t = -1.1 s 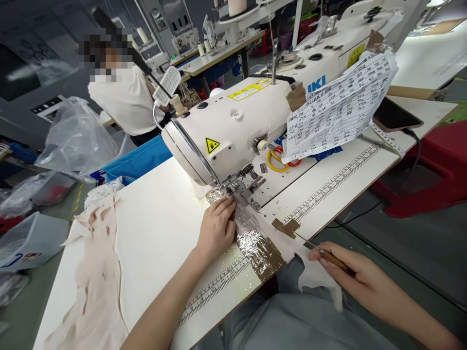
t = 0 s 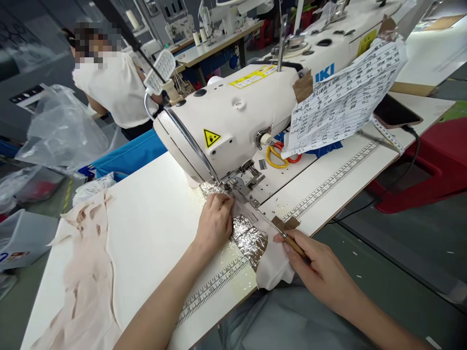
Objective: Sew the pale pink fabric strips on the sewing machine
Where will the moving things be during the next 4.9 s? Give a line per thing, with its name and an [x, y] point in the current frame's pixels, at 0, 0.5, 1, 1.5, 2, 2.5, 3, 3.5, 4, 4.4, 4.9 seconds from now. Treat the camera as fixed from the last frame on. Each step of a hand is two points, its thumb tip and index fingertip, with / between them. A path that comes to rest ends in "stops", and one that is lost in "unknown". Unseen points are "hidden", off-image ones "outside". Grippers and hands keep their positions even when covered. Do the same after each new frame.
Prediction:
wooden-handled awl: [287, 239] [275, 230] [265, 221] [261, 217] [240, 241] [256, 217] [244, 202] stops
pale pink fabric strip: [271, 249] [265, 247] [259, 245] [255, 244] [243, 255] [239, 228] [234, 222] [233, 223] stops
left hand: [226, 208]/[238, 200] [223, 208]/[236, 198] [225, 209]/[236, 202] [228, 209]/[233, 198] [231, 205]/[234, 198] [223, 197]/[226, 198] stops
right hand: [285, 243]/[281, 251] [276, 232]/[272, 242] [265, 224]/[259, 229] [260, 219]/[255, 223] [249, 245]/[233, 242] [260, 223]/[253, 215] [250, 213]/[244, 206] stops

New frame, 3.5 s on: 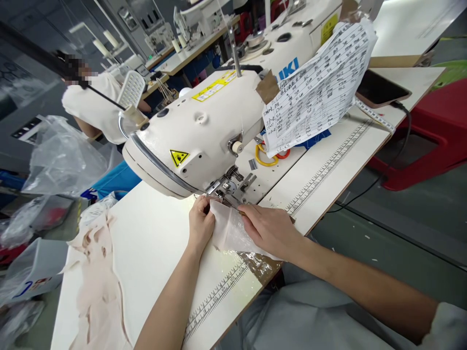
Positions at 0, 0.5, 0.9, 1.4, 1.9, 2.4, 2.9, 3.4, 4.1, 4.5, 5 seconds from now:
wooden-handled awl: [236, 208] [236, 209] [236, 206] [235, 206] [236, 205] [235, 206] [234, 205] [235, 206] [283, 245] [278, 247] [269, 239]
pale pink fabric strip: [229, 229] [229, 229] [228, 229] [226, 228] [227, 227] [227, 227] [228, 228] [228, 228] [257, 248] [256, 249] [256, 245]
left hand: [215, 206]/[221, 204] [216, 206]/[221, 205] [217, 206]/[220, 204] [216, 207]/[219, 204] [216, 206]/[218, 203] [216, 207]/[219, 204] [218, 208]/[219, 202] [215, 207]/[217, 208] [223, 217]/[231, 207] [226, 222]/[232, 205] [231, 221]/[230, 203]
right hand: [244, 216]/[239, 210] [243, 216]/[238, 209] [244, 216]/[239, 211] [243, 216]/[239, 212] [245, 216]/[240, 212] [242, 217]/[239, 213] [243, 217]/[239, 213] [244, 215]/[239, 213] [292, 251]/[278, 245] [290, 250]/[274, 245] [283, 242]/[268, 238]

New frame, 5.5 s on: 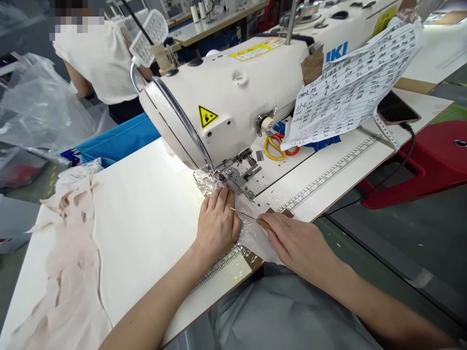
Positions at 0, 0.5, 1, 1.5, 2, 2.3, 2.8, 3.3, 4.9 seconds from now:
wooden-handled awl: [261, 223] [256, 220] [248, 213] [251, 219] [278, 209] [278, 209] [279, 210] [280, 208] [229, 212]
pale pink fabric strip: [251, 229] [250, 227] [242, 224] [242, 215] [240, 203] [238, 203] [222, 190] [211, 186] [183, 163]
left hand: [235, 211]/[234, 191] [238, 214]/[236, 194] [229, 205]/[229, 188] [235, 209]/[236, 194] [238, 212]/[236, 195] [237, 212]/[236, 195] [239, 213]/[237, 195] [239, 213]/[237, 195] [218, 195]/[222, 184]
right hand: [272, 227]/[260, 220] [268, 224]/[257, 221] [260, 219]/[251, 216] [263, 222]/[254, 220] [277, 212]/[271, 209] [277, 212]/[271, 210] [275, 212]/[271, 209] [275, 212]/[271, 203] [237, 218]/[232, 212]

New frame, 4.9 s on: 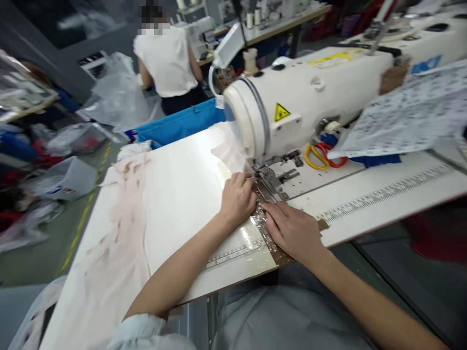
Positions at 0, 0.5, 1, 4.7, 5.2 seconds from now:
pale pink fabric strip: [230, 153] [230, 141] stops
pale pink fabric strip: hidden [110, 255] [105, 258] [304, 251] [295, 235]
left hand: [253, 189]/[258, 180] [157, 246]/[157, 238] [135, 257]/[144, 254] [273, 203]/[265, 185] [277, 210]/[271, 195]

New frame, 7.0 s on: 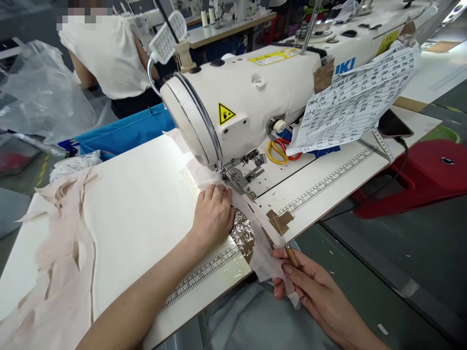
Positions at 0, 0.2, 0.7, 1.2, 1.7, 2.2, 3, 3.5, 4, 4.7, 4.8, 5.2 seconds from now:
wooden-handled awl: [288, 251] [287, 250] [291, 256] [301, 261] [309, 262] [300, 271] [240, 193] [237, 191] [237, 191] [304, 263] [319, 267] [321, 265]
pale pink fabric strip: [258, 239] [258, 239] [256, 230] [255, 224] [259, 222] [264, 240] [249, 226] [245, 223] [245, 220] [270, 234] [278, 240] [282, 245]
left hand: [229, 202]/[230, 191] [228, 202]/[229, 189] [232, 203]/[230, 188] [237, 209]/[237, 193] [232, 205]/[234, 190] [219, 191]/[226, 187] [223, 185]/[220, 188] [222, 186]/[221, 187] [222, 185]/[218, 190] [222, 195]/[231, 192] [224, 195]/[232, 193] [229, 203]/[237, 191]
right hand: [283, 261]/[272, 256] [282, 257]/[271, 257] [285, 260]/[276, 264] [292, 264]/[282, 264] [302, 265]/[289, 261] [300, 280]/[281, 286] [247, 205]/[241, 199] [244, 202]/[239, 195] [245, 202]/[241, 200] [306, 261]/[289, 263] [315, 266]/[299, 270] [313, 265]/[298, 267]

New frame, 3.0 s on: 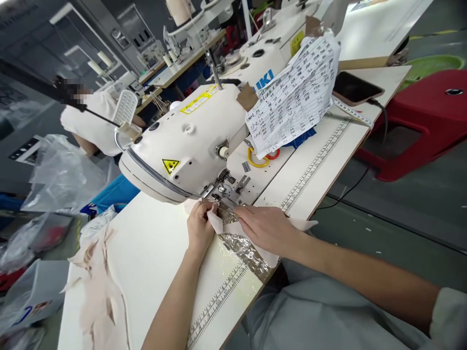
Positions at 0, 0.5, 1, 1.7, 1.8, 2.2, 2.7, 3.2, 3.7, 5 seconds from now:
wooden-handled awl: [233, 209] [230, 208] [230, 208] [308, 264] [324, 265] [329, 261] [307, 249] [287, 237] [274, 230] [252, 219]
pale pink fabric strip: [252, 238] [247, 236] [246, 234] [271, 242] [279, 246] [285, 250] [289, 253] [272, 250] [263, 250] [250, 246]
left hand: [216, 206]/[216, 209] [216, 207]/[216, 208] [215, 207]/[214, 212] [218, 216]/[227, 210] [220, 216]/[228, 210] [226, 222]/[231, 207] [219, 223]/[229, 205] [220, 220]/[229, 206] [217, 219]/[228, 207] [221, 220]/[224, 207]
right hand: [242, 219]/[237, 214] [239, 216]/[234, 211] [240, 217]/[237, 215] [309, 262]/[294, 268] [320, 265]/[306, 272] [319, 263]/[308, 268] unknown

